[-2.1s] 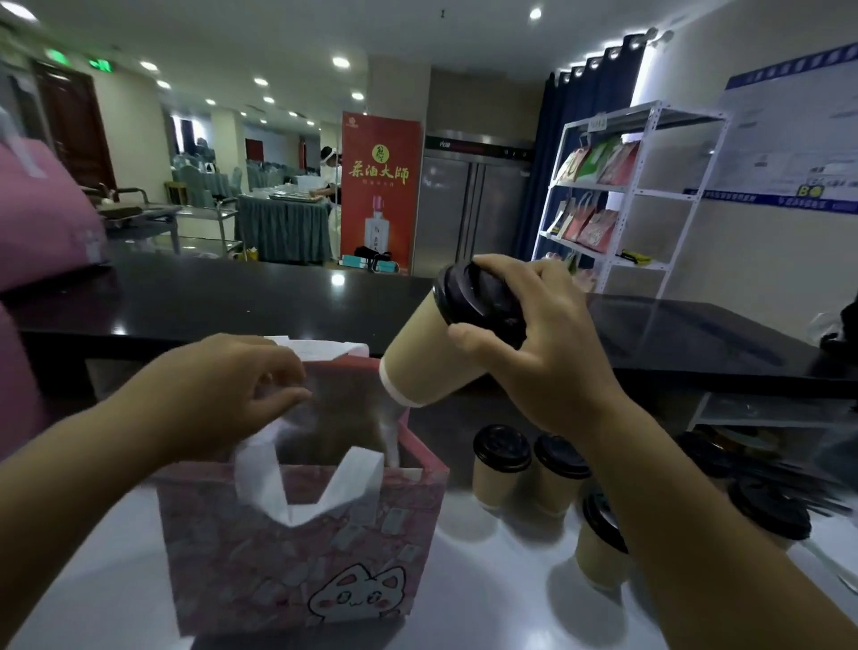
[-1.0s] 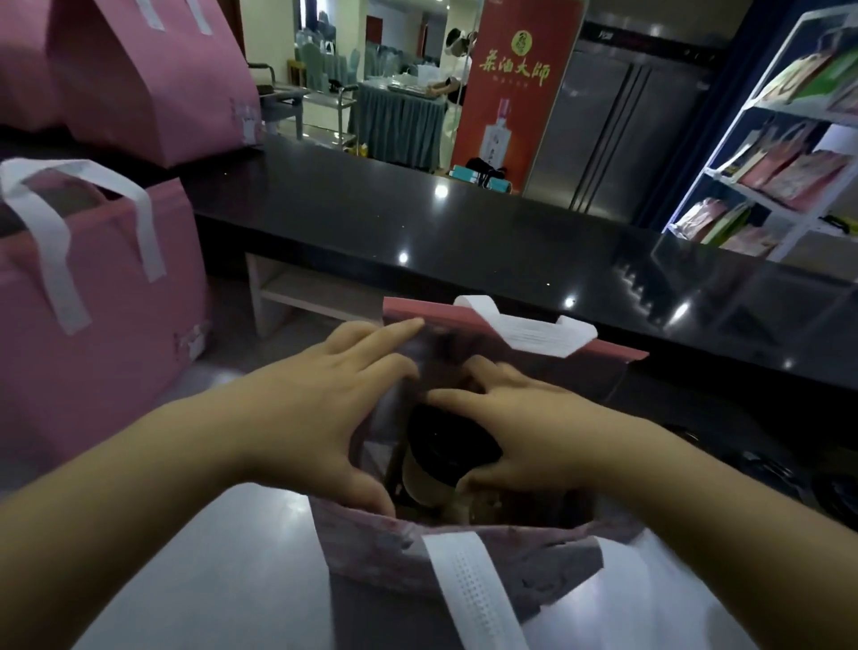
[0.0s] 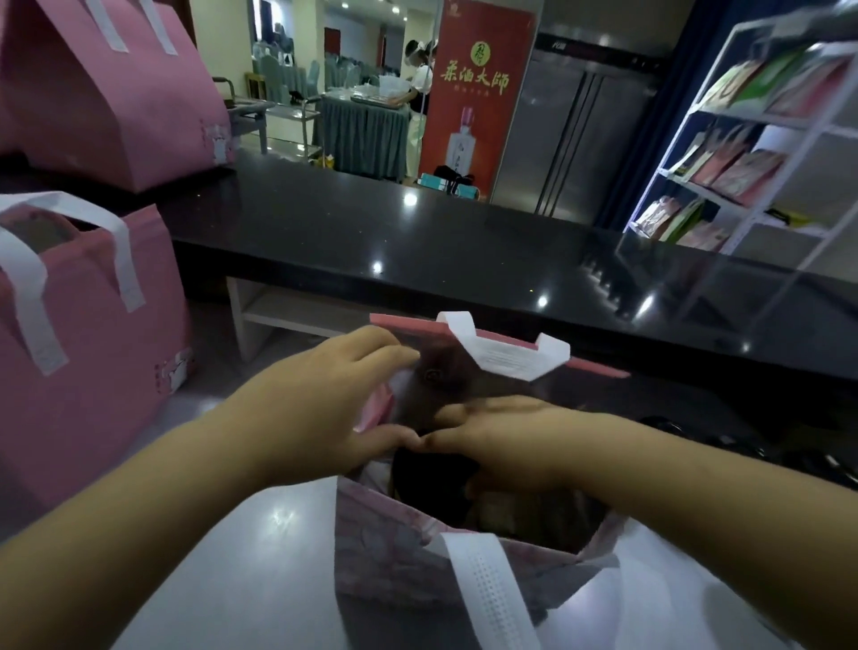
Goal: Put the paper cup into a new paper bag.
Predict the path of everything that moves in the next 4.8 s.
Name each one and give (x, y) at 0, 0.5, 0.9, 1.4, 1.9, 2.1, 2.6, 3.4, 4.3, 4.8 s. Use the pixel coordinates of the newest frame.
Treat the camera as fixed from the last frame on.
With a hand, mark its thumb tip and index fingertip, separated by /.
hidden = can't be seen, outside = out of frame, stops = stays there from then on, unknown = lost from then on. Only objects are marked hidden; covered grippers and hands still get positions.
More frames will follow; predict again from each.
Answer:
brown paper cup with black lid: (432, 482) (430, 451) stops
brown paper cup with black lid: (660, 466) (660, 466) (660, 466) (660, 466) (777, 362) (760, 328) (555, 438) (503, 480) (496, 499) (538, 480)
left hand: (427, 444)/(432, 349) (632, 374)/(596, 341) (718, 427)/(711, 389) (702, 432)/(687, 396) (666, 398)/(625, 362) (561, 386)/(524, 362) (425, 475)/(458, 321) (440, 536)/(476, 329) (437, 505)/(463, 317) (459, 428)/(470, 370)
right hand: (459, 481)/(403, 436) (689, 411)/(664, 377) (720, 473)/(701, 429) (652, 465)/(644, 410) (757, 355)/(751, 257) (746, 314)/(730, 211) (556, 490)/(508, 384) (527, 504)/(465, 422) (533, 521)/(454, 452) (571, 440)/(531, 399)

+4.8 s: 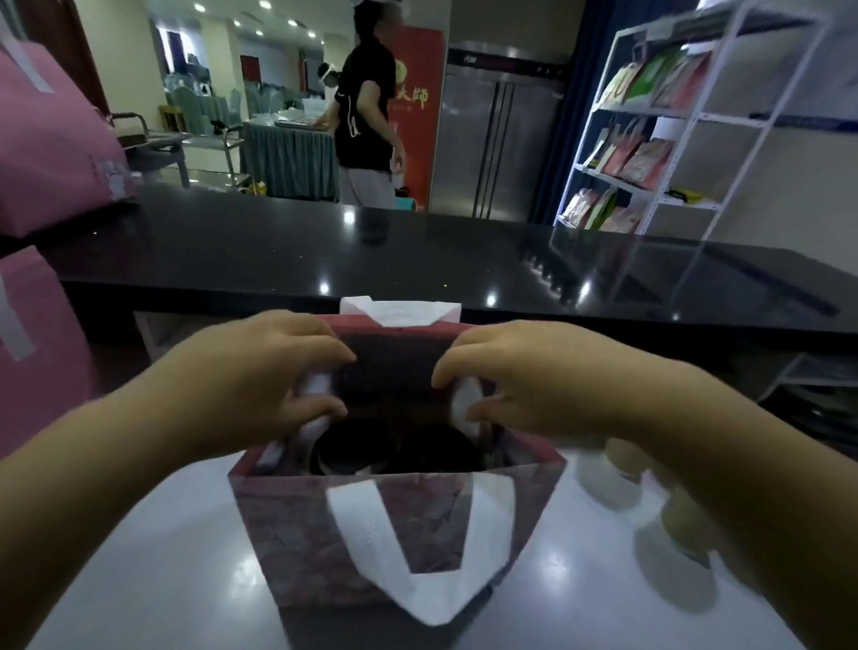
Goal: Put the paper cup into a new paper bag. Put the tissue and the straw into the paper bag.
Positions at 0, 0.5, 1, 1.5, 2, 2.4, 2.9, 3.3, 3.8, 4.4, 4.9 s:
left hand: (351, 415)/(364, 362) (823, 499)/(761, 432) outside outside outside outside outside outside outside outside outside
right hand: (462, 410)/(422, 379) outside/(831, 435) outside outside outside outside outside outside outside outside outside

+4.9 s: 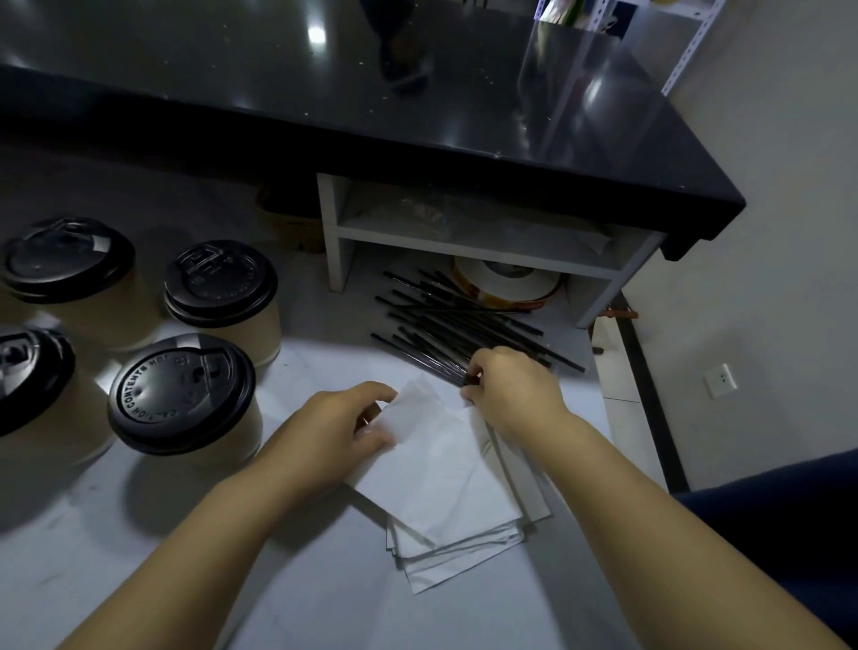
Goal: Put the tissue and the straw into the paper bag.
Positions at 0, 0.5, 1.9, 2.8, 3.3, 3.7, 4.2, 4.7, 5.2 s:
white tissue: (416, 456) (415, 455) outside hidden hidden outside outside outside outside
black wrapped straw: (436, 362) (445, 349) outside outside outside outside hidden hidden hidden
right hand: (463, 381)/(473, 373) (488, 374)/(475, 357) (26, 330)/outside unknown

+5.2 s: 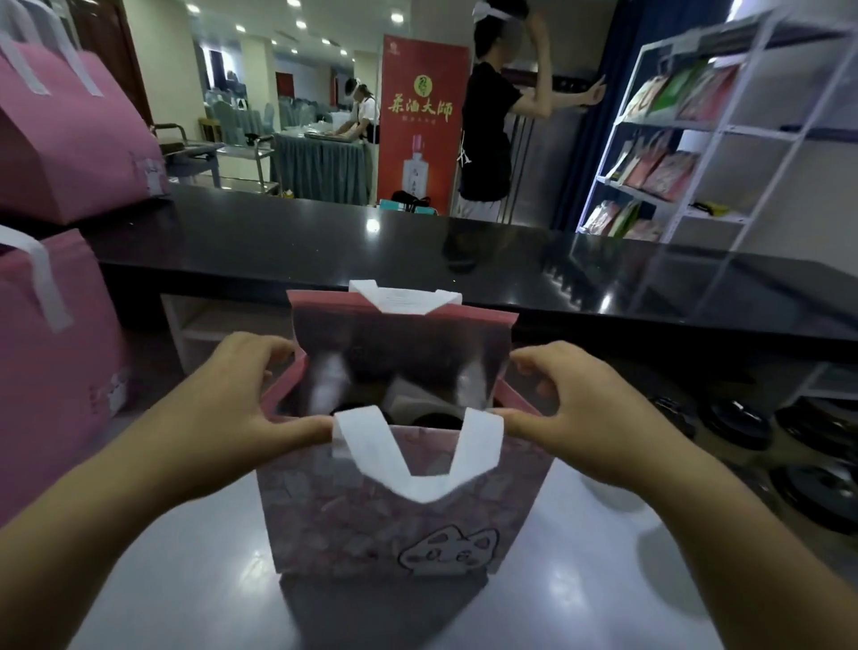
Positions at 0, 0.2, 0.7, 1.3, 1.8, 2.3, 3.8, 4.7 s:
left hand: (344, 430)/(315, 346) (357, 463)/(339, 370) (330, 442)/(334, 373) (332, 439)/(346, 404) (329, 414)/(334, 350) (313, 393)/(337, 371) (365, 393)/(381, 375) (283, 406)/(306, 393)
right hand: (478, 418)/(497, 353) (486, 465)/(494, 395) (487, 435)/(477, 414) (479, 428)/(470, 395) (490, 401)/(488, 359) (484, 409)/(457, 381) (417, 394)/(415, 376) (490, 396)/(472, 391)

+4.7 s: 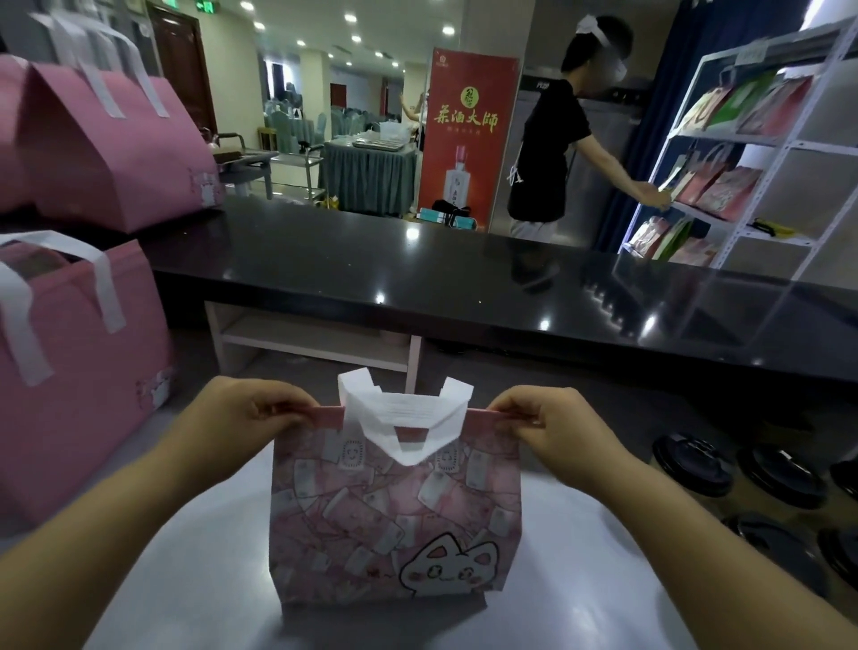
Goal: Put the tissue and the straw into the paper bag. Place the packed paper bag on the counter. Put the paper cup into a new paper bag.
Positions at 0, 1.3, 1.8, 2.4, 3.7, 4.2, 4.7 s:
pink cat-print bag with white handles: (395, 496) (341, 233) (325, 231) (237, 202) (225, 173) stops
pink cat-print bag with white handles: (78, 369) (78, 369) (78, 369) (78, 369) (78, 369) (62, 413) (105, 418)
left hand: (299, 422)/(321, 411) (246, 143)/(260, 140) (268, 219)/(261, 181) (152, 175)/(153, 169) outside outside outside
right hand: (504, 427)/(485, 421) (347, 107)/(342, 106) (311, 220)/(325, 173) (218, 186)/(231, 163) outside outside outside

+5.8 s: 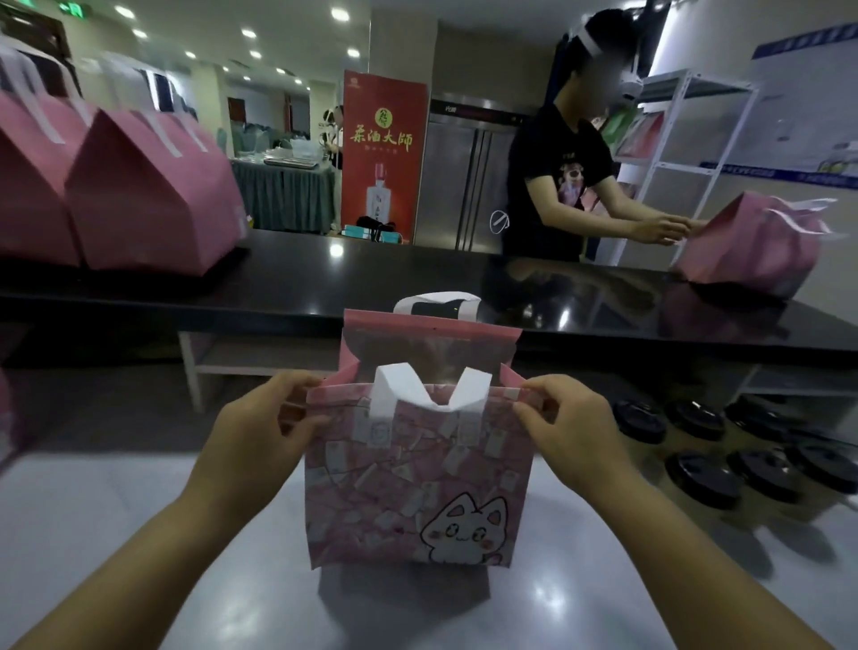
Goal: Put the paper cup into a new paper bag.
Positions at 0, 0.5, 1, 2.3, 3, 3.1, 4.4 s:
pink cat-print bag with white handles: (416, 449) (476, 455) (485, 442) stops
brown paper cup with black lid: (694, 493) (694, 493) (694, 493) (676, 282) (500, 378) (492, 393) (426, 474)
left hand: (332, 425)/(329, 390) (408, 401)/(399, 395) (617, 363)/(586, 359) (548, 357)/(527, 349) (412, 387)/(421, 361) (403, 405)/(421, 364) (427, 442)/(396, 331)
right hand: (516, 404)/(516, 393) (583, 412)/(577, 391) (673, 426)/(670, 407) (662, 297)/(654, 231) (509, 402)/(457, 345) (504, 414)/(448, 363) (449, 480)/(392, 460)

